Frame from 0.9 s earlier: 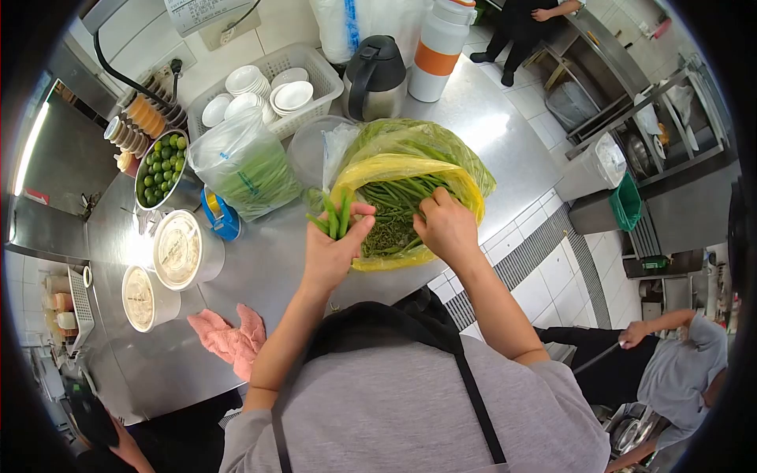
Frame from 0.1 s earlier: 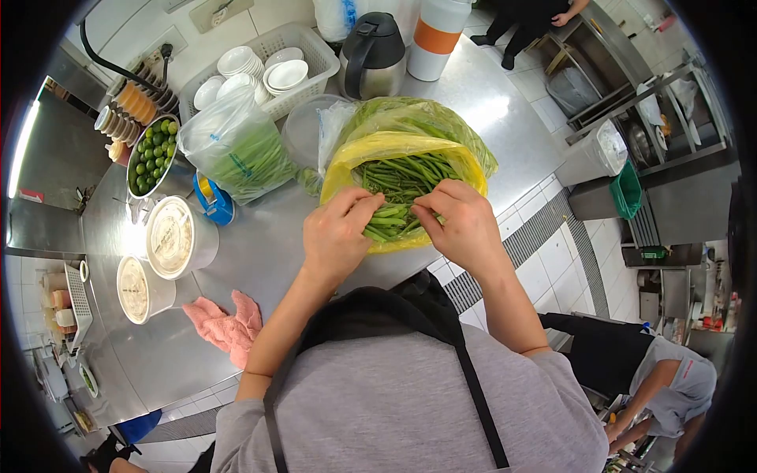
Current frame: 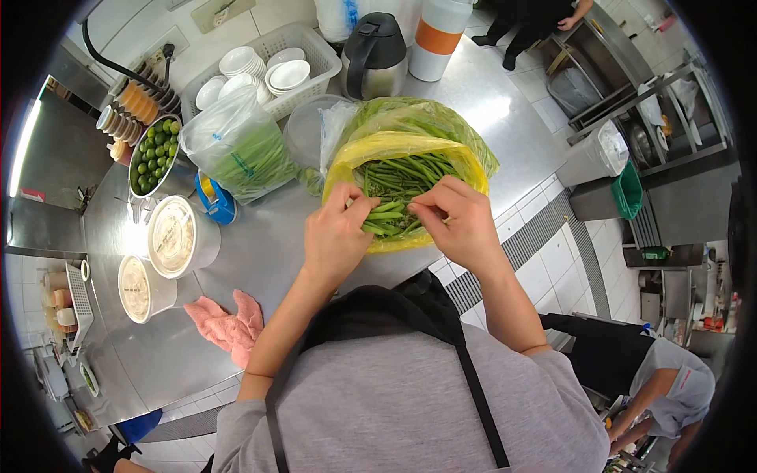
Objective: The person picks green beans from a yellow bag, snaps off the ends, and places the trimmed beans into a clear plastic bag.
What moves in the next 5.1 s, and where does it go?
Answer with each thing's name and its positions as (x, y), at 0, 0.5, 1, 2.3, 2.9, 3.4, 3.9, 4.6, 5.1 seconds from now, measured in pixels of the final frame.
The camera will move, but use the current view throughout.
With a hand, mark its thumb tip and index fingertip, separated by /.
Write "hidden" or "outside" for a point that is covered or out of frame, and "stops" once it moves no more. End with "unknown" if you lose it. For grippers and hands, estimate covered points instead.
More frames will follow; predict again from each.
bunch of green beans: (371, 219) (291, 195) (302, 216) (364, 205) (335, 203) (387, 218) (384, 222) (338, 191) (315, 200)
single green bean: (395, 205) (340, 213) (366, 190) hidden hidden hidden hidden hidden hidden
single green bean: hidden hidden hidden hidden hidden (411, 196) (406, 202) (390, 187) (379, 177)
left hand: (368, 222)/(377, 201) (327, 176)/(319, 180) (338, 195)/(333, 196) (375, 212)/(367, 197) (362, 197)/(363, 201) (380, 230)/(394, 201) (373, 233)/(384, 204) (378, 196)/(372, 194) (336, 177)/(339, 175)
right hand: (419, 208)/(421, 206) (362, 239)/(363, 230) (393, 186)/(387, 190) (401, 199)/(397, 194) (410, 185)/(415, 187) (435, 211)/(433, 200) (435, 212)/(432, 205) (416, 190)/(413, 185) (407, 176)/(407, 175)

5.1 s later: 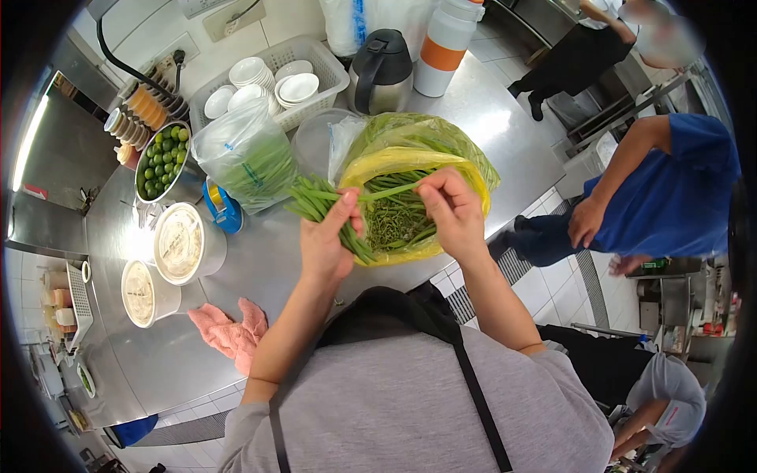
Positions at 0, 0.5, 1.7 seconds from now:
bunch of green beans: (326, 213) (292, 211) (367, 210)
left hand: (347, 191)/(350, 189) (296, 192)/(297, 193) (393, 206)/(391, 209)
right hand: (415, 192)/(414, 190) (417, 190)/(425, 176) (408, 187)/(413, 183)

